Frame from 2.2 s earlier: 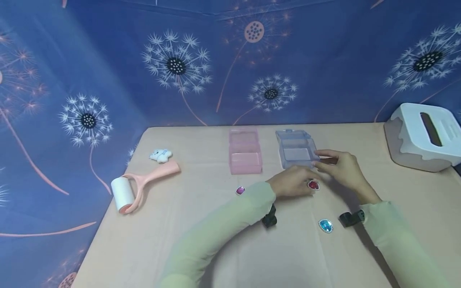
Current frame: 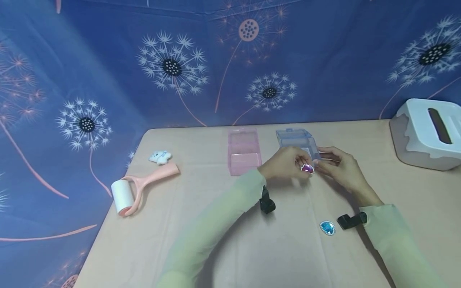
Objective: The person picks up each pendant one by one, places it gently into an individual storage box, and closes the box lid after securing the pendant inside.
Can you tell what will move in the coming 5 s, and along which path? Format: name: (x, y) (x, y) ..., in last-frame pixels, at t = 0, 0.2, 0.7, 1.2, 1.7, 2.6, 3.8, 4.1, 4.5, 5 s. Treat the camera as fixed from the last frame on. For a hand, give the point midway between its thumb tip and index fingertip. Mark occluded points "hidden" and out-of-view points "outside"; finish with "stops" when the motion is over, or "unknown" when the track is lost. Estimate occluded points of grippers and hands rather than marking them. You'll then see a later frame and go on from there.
magenta teardrop pendant: (308, 169) (307, 156) (309, 153) (307, 156) (307, 159) hidden (301, 160) stops
blue teardrop pendant: (328, 228) (328, 228) (328, 228) (328, 228) (328, 228) (328, 228) (326, 230) (322, 227) (313, 193) (298, 155)
left hand: (316, 172) (317, 160) (318, 156) (313, 159) (312, 159) (337, 170) (336, 239) (334, 232) (324, 197) (310, 158)

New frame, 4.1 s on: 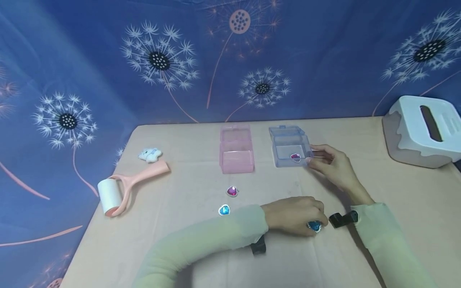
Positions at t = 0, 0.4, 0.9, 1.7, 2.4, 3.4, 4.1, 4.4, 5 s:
blue teardrop pendant: (314, 226) (305, 193) (291, 154) (285, 151) hidden (279, 156) stops
left hand: (326, 232) (316, 197) (303, 157) (292, 154) (289, 154) (278, 157) (242, 195) stops
right hand: (315, 154) (315, 154) (315, 154) (313, 155) (313, 155) (316, 144) (255, 156) stops

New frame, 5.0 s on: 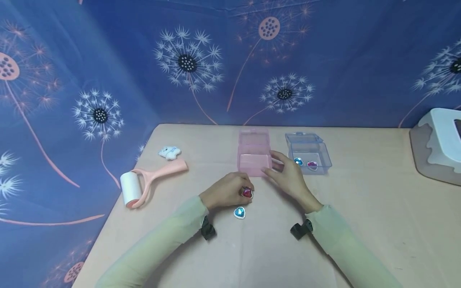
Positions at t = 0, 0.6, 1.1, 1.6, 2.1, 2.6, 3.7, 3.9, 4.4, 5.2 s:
magenta heart pendant: (247, 193) (247, 176) (253, 156) (259, 160) (261, 163) stops
left hand: (257, 198) (255, 181) (262, 159) (267, 163) (269, 167) (271, 168) (264, 198) (251, 216) (248, 220) (247, 220)

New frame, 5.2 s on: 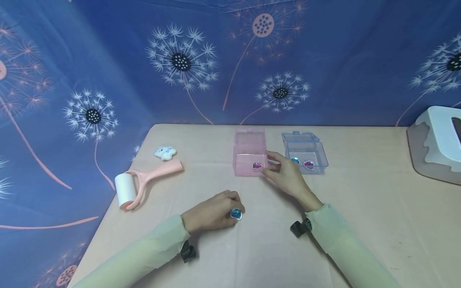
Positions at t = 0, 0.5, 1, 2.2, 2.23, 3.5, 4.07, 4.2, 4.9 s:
blue heart pendant: (236, 214) (237, 196) (239, 156) (246, 161) stops
left hand: (243, 221) (245, 200) (247, 158) (253, 163) (253, 163) (237, 134) (240, 134) (239, 133) (241, 120)

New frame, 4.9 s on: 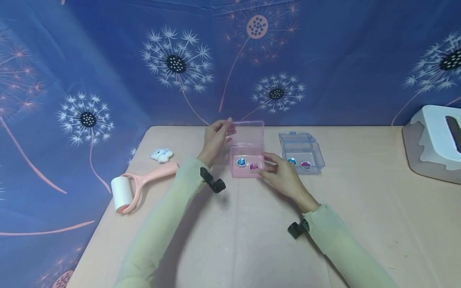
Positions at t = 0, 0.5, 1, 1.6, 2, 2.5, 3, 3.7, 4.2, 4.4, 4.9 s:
left hand: (237, 121) (239, 148) (243, 165) (243, 170) (242, 165) (264, 126) (286, 127) (288, 133) (294, 119) (303, 117) (310, 139)
right hand: (265, 163) (269, 155) (265, 161) (266, 163) (267, 162) (302, 146) (330, 151) (324, 159) stops

